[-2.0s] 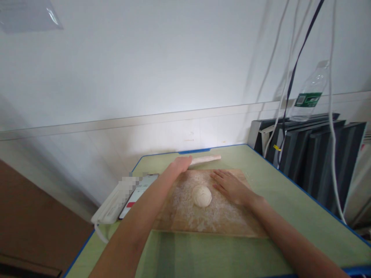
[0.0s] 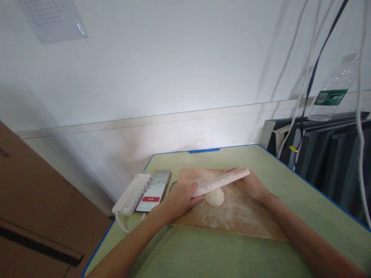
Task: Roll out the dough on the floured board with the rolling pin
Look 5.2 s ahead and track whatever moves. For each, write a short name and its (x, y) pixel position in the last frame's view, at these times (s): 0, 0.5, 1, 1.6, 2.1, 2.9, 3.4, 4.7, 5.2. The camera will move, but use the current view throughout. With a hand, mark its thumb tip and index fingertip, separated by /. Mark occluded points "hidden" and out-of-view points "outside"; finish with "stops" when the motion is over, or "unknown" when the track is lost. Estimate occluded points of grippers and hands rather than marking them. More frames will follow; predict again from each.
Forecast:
floured wooden rolling pin: (216, 184) (213, 186) (213, 188) (217, 193) (214, 187) (214, 186) (214, 188) (211, 191) (220, 174)
left hand: (202, 197)/(196, 195) (203, 199)/(196, 195) (202, 198)/(193, 197) (200, 186)/(193, 198) unknown
right hand: (229, 175)/(225, 175) (238, 167)/(235, 176) (235, 171)/(243, 185) (240, 181)/(246, 196) (232, 172)/(236, 184) (233, 171)/(236, 185) (233, 173)/(238, 187) (223, 193)/(225, 193) (232, 184)/(227, 182)

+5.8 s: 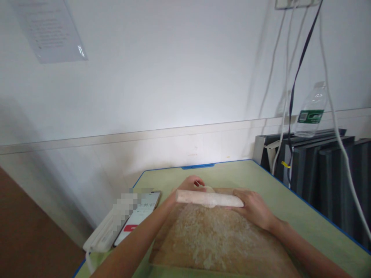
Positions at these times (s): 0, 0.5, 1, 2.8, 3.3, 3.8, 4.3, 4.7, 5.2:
floured wooden rolling pin: (209, 199) (208, 196) (206, 194) (206, 208) (206, 215) (200, 219) stops
pale piece of dough: (208, 198) (207, 199) (209, 201) (207, 195) (207, 198) (210, 205) (212, 205) (213, 204) (212, 200)
left hand: (207, 183)/(207, 181) (198, 194)/(191, 200) (195, 186)/(190, 196) (199, 202)/(197, 195) (199, 211)/(197, 198) (205, 196)/(218, 195) unknown
right hand: (227, 204)/(231, 202) (219, 199)/(227, 197) (216, 190)/(218, 191) (218, 204)/(212, 193) (219, 221)/(216, 200) (222, 222)/(219, 210) (223, 223)/(216, 207) (223, 224)/(216, 206) (221, 223)/(219, 212)

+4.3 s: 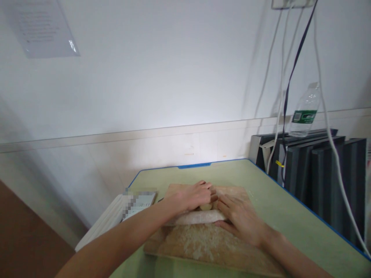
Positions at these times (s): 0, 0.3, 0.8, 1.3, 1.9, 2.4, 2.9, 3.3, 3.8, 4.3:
floured wooden rolling pin: (196, 218) (197, 217) (195, 219) (193, 226) (199, 198) (200, 199) (200, 211) (199, 215) (199, 213) (199, 204)
pale piece of dough: (208, 204) (209, 204) (208, 200) (206, 202) (204, 198) (205, 199) (204, 197) (204, 198) stops
right hand: (218, 222)/(211, 207) (218, 223)/(211, 206) (216, 223)/(214, 212) (214, 229)/(213, 212) (215, 199)/(219, 198) (214, 194)/(211, 186) (219, 215)/(211, 198) (214, 214)/(210, 195) (221, 218)/(217, 203) (214, 198)/(211, 188)

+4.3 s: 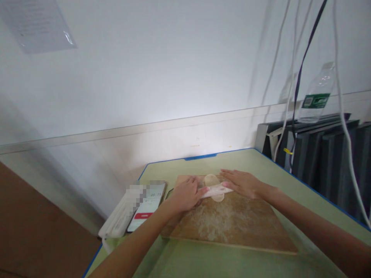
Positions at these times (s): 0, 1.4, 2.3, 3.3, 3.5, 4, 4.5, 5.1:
floured wooden rolling pin: (209, 192) (208, 191) (211, 201) (203, 197) (206, 197) (206, 200) (210, 208) (200, 191)
left hand: (207, 189)/(203, 183) (204, 199)/(197, 197) (214, 211)/(203, 203) (202, 203)/(200, 201) (204, 203)/(200, 201) (208, 206)/(202, 203) (212, 216)/(208, 209) (198, 198)/(195, 197)
right hand: (223, 185)/(218, 176) (218, 174)/(215, 167) (229, 189)/(223, 184) (212, 177)/(210, 170) (214, 179)/(211, 176) (220, 187)/(216, 178) (226, 201)/(221, 184) (212, 182)/(212, 175)

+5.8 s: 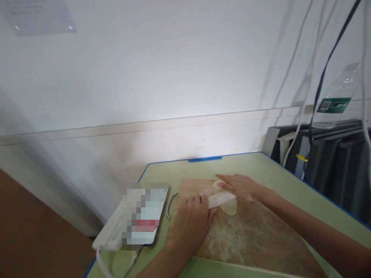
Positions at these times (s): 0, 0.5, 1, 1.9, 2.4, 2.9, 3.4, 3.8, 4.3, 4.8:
floured wooden rolling pin: (211, 202) (212, 203) (212, 207) (217, 216) (214, 211) (208, 203) (212, 204) (212, 205) stops
left hand: (210, 209)/(204, 206) (212, 210)/(205, 206) (214, 214)/(206, 211) (221, 223)/(212, 218) (217, 215)/(210, 212) (209, 209)/(203, 208) (213, 210)/(204, 207) (213, 211)/(205, 208) stops
right hand: (218, 184)/(215, 177) (224, 189)/(217, 180) (226, 191)/(221, 179) (240, 217)/(234, 201) (238, 209)/(240, 206) (221, 183)/(219, 173) (224, 188)/(221, 185) (227, 191)/(224, 186) (227, 191)/(223, 184) (229, 193)/(225, 187)

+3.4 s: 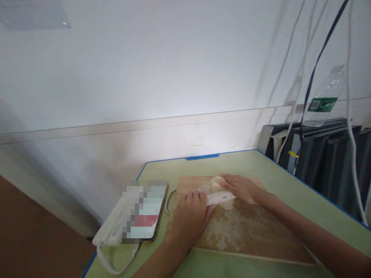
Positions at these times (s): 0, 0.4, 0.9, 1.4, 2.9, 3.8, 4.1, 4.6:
right hand: (221, 184)/(217, 182) (224, 187)/(220, 182) (224, 186)/(220, 181) (225, 188)/(221, 183) (227, 187)/(224, 190) (229, 185)/(228, 189) (231, 183)/(232, 191) (232, 180)/(228, 182)

